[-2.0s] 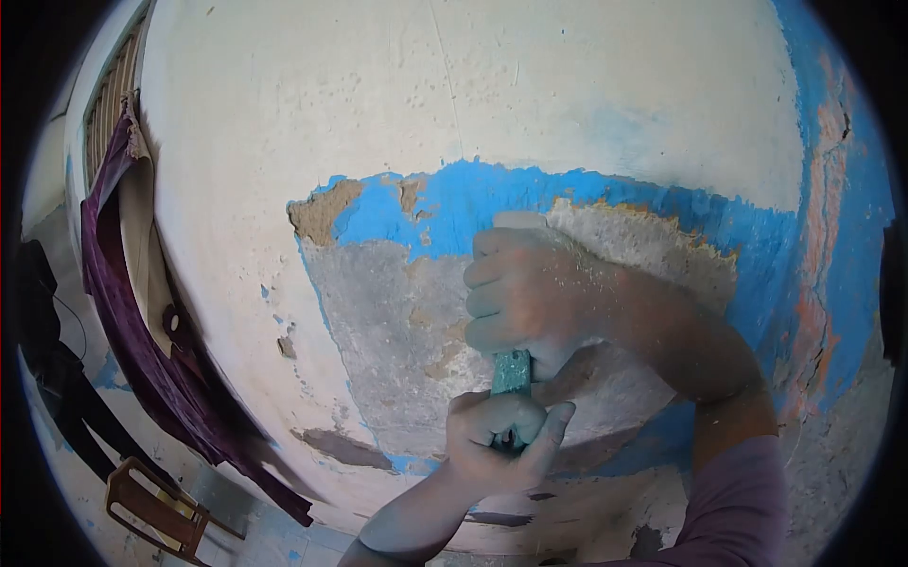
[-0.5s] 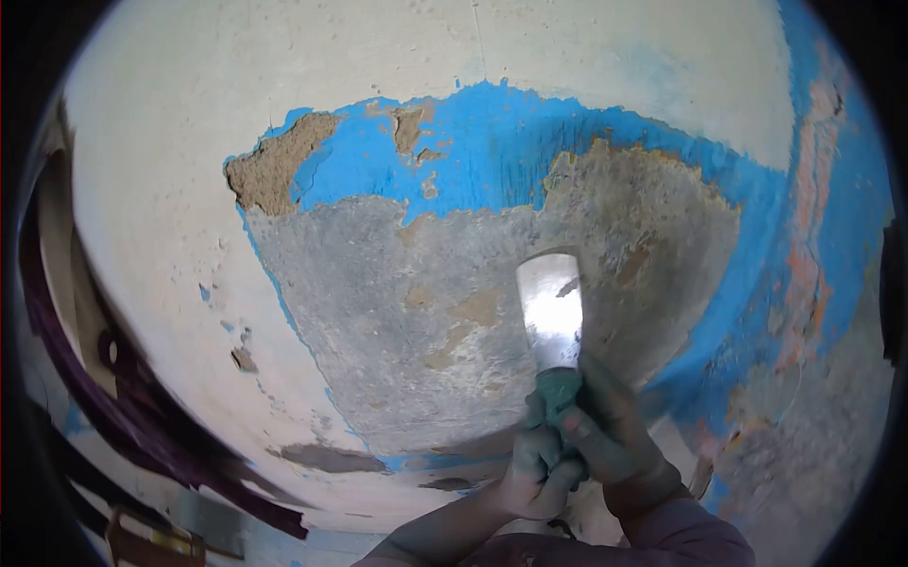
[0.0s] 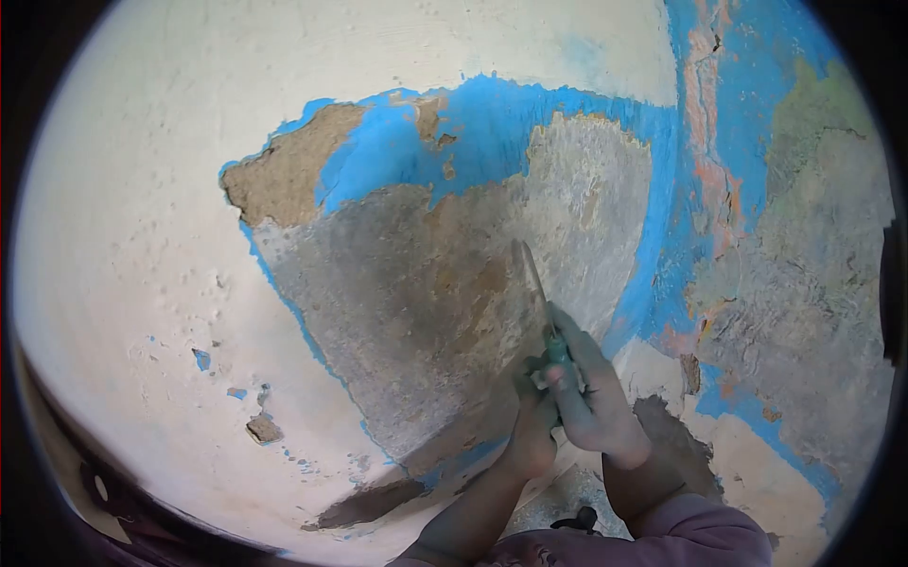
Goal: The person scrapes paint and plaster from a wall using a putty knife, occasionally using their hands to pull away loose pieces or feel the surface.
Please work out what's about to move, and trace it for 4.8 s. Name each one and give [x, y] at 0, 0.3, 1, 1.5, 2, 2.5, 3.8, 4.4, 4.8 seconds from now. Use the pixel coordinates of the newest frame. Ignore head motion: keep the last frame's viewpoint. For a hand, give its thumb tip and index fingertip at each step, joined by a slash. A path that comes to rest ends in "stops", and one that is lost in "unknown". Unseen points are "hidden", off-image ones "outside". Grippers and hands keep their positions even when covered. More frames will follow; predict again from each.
putty knife with green handle: [552, 329] [575, 278] [577, 245] [585, 228] [571, 230] [576, 225] [580, 207] [577, 196] [583, 227]
left hand: [546, 384]/[544, 354] [539, 322]/[538, 282] [568, 213]/[597, 242] [569, 199]/[602, 219] [562, 201]/[594, 227] [571, 192]/[596, 221] [581, 179]/[602, 208] [581, 176]/[598, 205] [593, 199]/[605, 227]
right hand: [549, 377]/[558, 307] [587, 336]/[596, 269] [609, 313]/[591, 254] [638, 308]/[604, 248] [629, 316]/[592, 256] [620, 307]/[591, 246] [626, 293]/[593, 229] [625, 286]/[590, 228] [629, 295]/[596, 238]

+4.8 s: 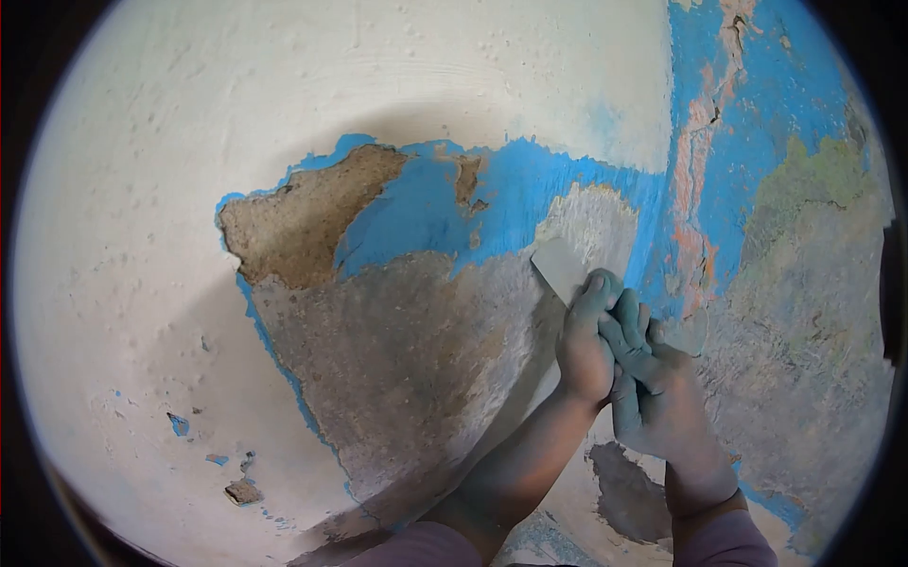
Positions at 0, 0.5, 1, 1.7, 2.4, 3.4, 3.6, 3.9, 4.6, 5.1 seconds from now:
putty knife with green handle: [587, 302] [596, 271] [586, 276] [578, 300] [579, 300] [583, 281] [574, 289] [573, 286] [571, 318] [571, 296]
left hand: [601, 276]/[608, 303] [605, 249]/[614, 279] [592, 254]/[603, 285] [590, 276]/[603, 305] [595, 276]/[607, 305] [597, 264]/[608, 295] [582, 263]/[598, 296] [589, 263]/[601, 296] [582, 292]/[591, 323] [587, 272]/[593, 302]
right hand: [624, 368]/[600, 315] [637, 352]/[613, 296] [615, 366]/[595, 304] [617, 379]/[593, 316] [622, 378]/[594, 319] [623, 373]/[596, 313] [613, 383]/[584, 320] [614, 379]/[585, 317] [614, 393]/[589, 330] [612, 384]/[583, 318]

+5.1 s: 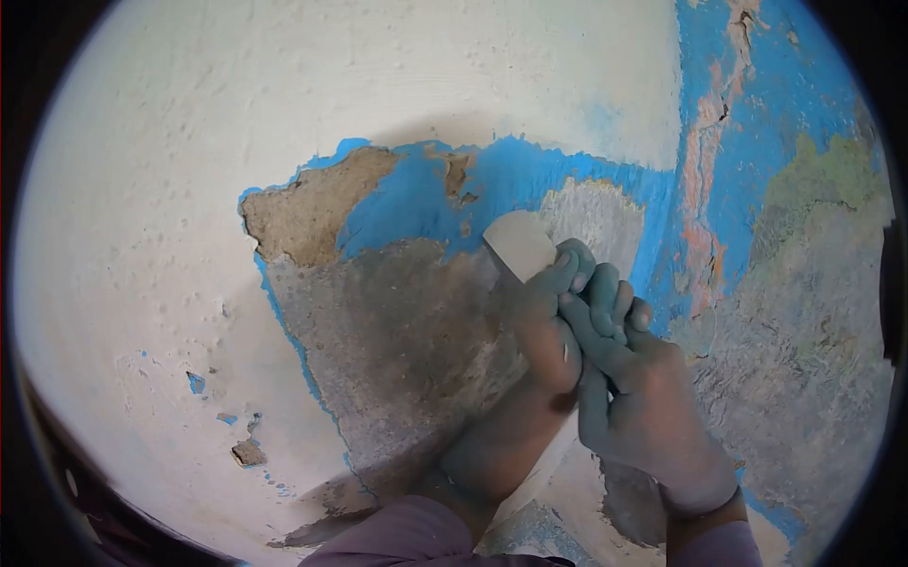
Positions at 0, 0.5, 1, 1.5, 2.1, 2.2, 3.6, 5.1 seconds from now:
putty knife with green handle: [556, 283] [543, 318] [543, 284] [540, 291] [531, 295] [532, 308] [490, 338] [604, 359]
left hand: [571, 261]/[577, 290] [547, 286]/[557, 315] [553, 269]/[564, 297] [553, 268]/[563, 299] [537, 270]/[548, 302] [538, 279]/[549, 311] [516, 324]/[514, 350] [623, 348]/[635, 360]
right hand: [597, 371]/[568, 306] [574, 398]/[547, 337] [582, 374]/[556, 303] [580, 385]/[555, 313] [569, 394]/[544, 322] [571, 404]/[545, 329] [524, 442]/[501, 373] [608, 405]/[620, 363]

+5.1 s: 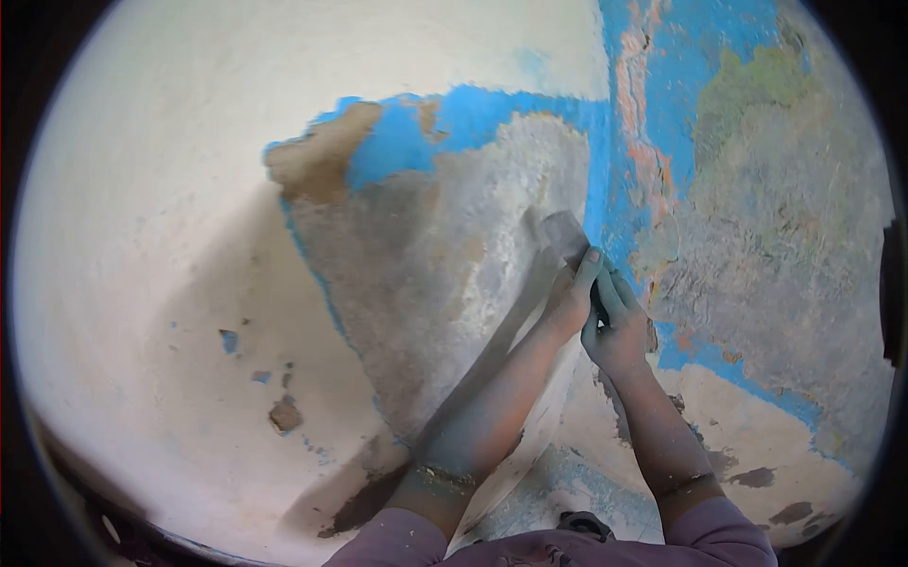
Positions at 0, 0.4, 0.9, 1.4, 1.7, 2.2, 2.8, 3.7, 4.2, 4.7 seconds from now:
putty knife with green handle: [580, 261] [653, 208] [620, 189] [586, 176] [583, 188] [586, 178] [602, 169] stops
left hand: [594, 245]/[608, 258] [670, 196]/[649, 205] [633, 172]/[630, 194] [602, 160]/[601, 181] [601, 168]/[602, 182] [598, 162]/[605, 180] [609, 152]/[617, 166] [606, 152]/[613, 165] stops
right hand: [595, 301]/[595, 260] [657, 236]/[659, 208] [628, 215]/[623, 192] [598, 215]/[588, 192] [597, 221]/[583, 200] [599, 202]/[584, 200] [626, 196]/[607, 189] [629, 207]/[616, 181] [627, 208]/[617, 186] [627, 204]/[613, 176]

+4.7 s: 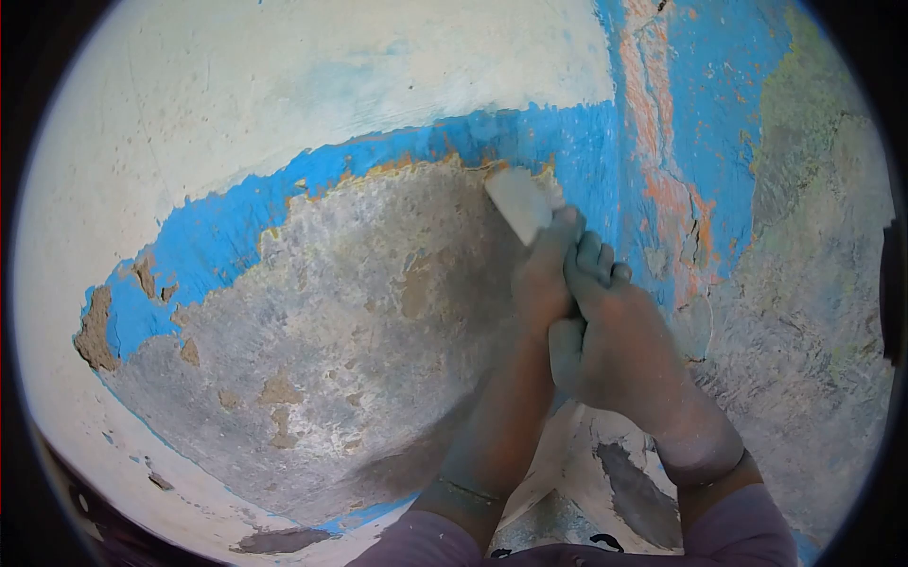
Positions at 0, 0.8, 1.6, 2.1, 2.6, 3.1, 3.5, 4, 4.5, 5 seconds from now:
putty knife with green handle: [549, 241] [545, 249] [532, 443] [492, 377] [448, 336] [516, 291] [528, 270] [541, 288] [540, 270] [525, 278]
left hand: [569, 208]/[572, 229] [573, 217]/[567, 238] [502, 485]/[508, 450] [493, 438]/[496, 419] [477, 408]/[427, 382] [554, 353]/[563, 358] [561, 352]/[574, 342] [588, 365]/[597, 358] [573, 354]/[586, 349] [565, 366]/[574, 362]
right hand: [584, 318]/[575, 256] [585, 326]/[572, 278] [529, 466]/[502, 431] [530, 387]/[521, 353] [449, 352]/[447, 338] [500, 302]/[512, 287] [511, 286]/[520, 267] [520, 303]/[527, 285] [524, 287]/[534, 268] [509, 295]/[519, 273]

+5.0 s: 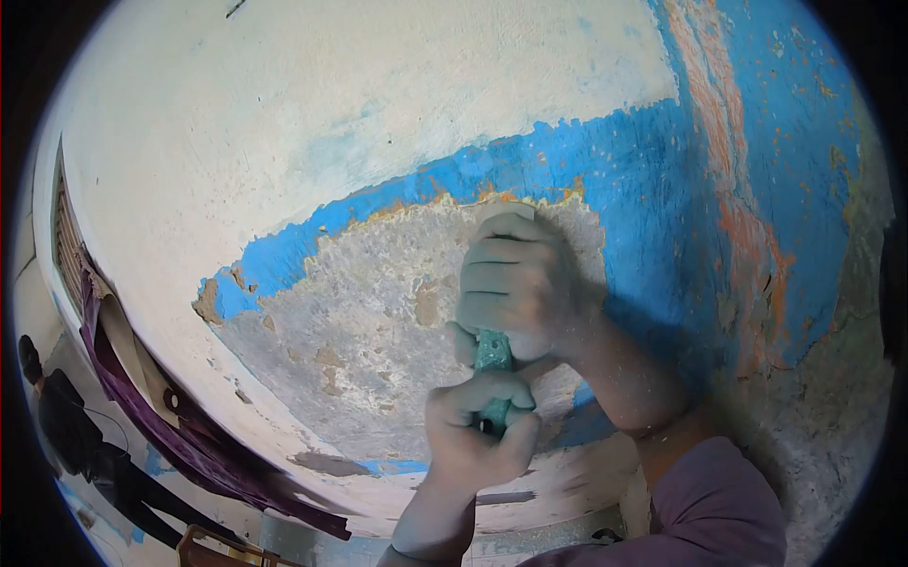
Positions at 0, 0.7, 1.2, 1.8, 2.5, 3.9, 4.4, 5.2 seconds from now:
putty knife with green handle: [497, 319] [499, 322] [520, 323] [555, 317] [535, 313] [577, 322] [575, 313] [578, 303]
left hand: [515, 411]/[522, 412] [515, 420]/[524, 424] [539, 416]/[544, 428] [554, 404]/[539, 380] [434, 259]/[434, 182] [517, 283]/[451, 164] [530, 290]/[454, 167] [516, 266]/[453, 166]
right hand: [476, 332]/[488, 315] [475, 338]/[485, 317] [495, 333]/[504, 317] [548, 339]/[544, 299] [519, 320]/[542, 249] [552, 316]/[555, 250] [554, 316]/[548, 246] [571, 262]/[552, 266]

